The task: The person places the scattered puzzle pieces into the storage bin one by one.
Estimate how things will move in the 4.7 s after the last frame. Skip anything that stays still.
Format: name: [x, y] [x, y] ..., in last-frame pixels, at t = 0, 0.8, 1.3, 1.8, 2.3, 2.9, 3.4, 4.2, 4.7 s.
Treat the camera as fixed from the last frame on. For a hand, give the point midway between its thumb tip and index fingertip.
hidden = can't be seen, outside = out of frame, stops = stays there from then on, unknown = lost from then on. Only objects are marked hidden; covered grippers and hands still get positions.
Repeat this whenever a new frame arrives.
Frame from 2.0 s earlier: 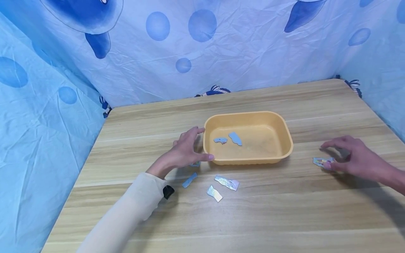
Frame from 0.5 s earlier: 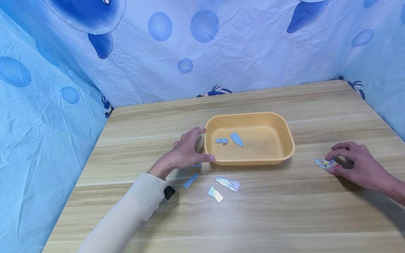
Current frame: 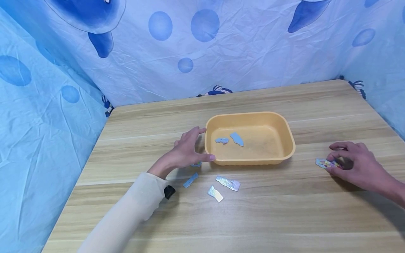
colorful patterned puzzle piece: [327, 164] [329, 157] [324, 144] [317, 135] [301, 129] [278, 123] [262, 122] [250, 125] [247, 132]
right hand: [328, 168] [328, 161] [325, 147] [316, 138] [300, 131] [277, 126] [261, 124] [250, 126] [248, 133]

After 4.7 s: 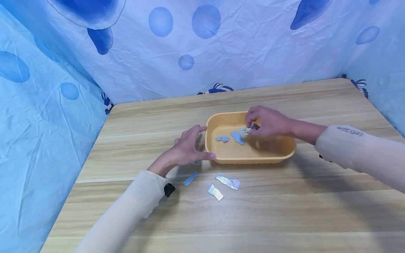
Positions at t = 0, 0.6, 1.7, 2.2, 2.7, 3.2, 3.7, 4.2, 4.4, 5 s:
right hand: [249, 131] [251, 137] [247, 136] [251, 132] [258, 126] [266, 122] [275, 123] [287, 131] [288, 136] [291, 139]

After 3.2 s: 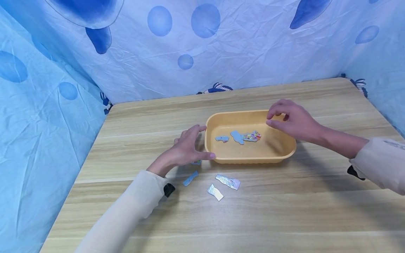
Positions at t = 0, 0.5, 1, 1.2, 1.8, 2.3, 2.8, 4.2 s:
left hand: [207, 141] [207, 141] [207, 141] [207, 141] [207, 141] [207, 141] [203, 142] [186, 160]
right hand: [266, 122] [275, 123] [287, 131] [288, 136] [291, 139] stops

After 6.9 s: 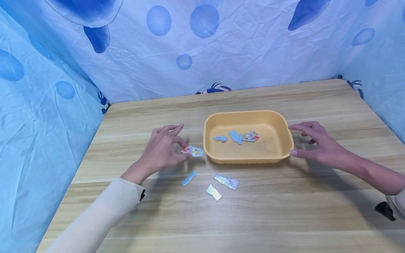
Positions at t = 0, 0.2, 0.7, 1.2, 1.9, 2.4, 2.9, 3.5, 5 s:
wide colorful patterned puzzle piece: [192, 151] [190, 149] [199, 143] [218, 139] [229, 143] [232, 148] [232, 151] [232, 154] [228, 152]
left hand: [183, 154] [181, 152] [189, 146] [208, 140] [221, 143] [221, 146] [220, 149] [221, 147] [190, 156]

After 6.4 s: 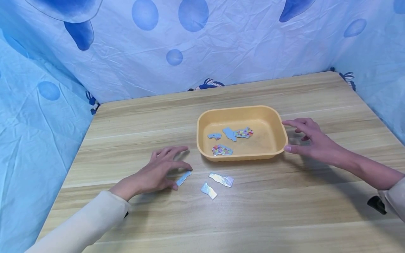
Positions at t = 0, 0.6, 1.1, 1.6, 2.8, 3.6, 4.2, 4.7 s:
narrow blue puzzle piece: [184, 178] [184, 177] [183, 177] [185, 177] [180, 164] [195, 152] [219, 141] [229, 137]
left hand: [181, 181] [181, 181] [181, 181] [182, 181] [177, 167] [192, 154] [217, 144] [228, 141]

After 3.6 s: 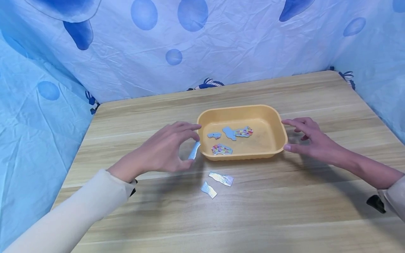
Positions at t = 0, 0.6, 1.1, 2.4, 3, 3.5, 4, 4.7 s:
narrow blue puzzle piece: [194, 151] [219, 141] [229, 136] [243, 146] stops
left hand: [192, 153] [217, 144] [227, 141] [239, 147] [241, 145] [243, 141] [236, 137] [227, 153]

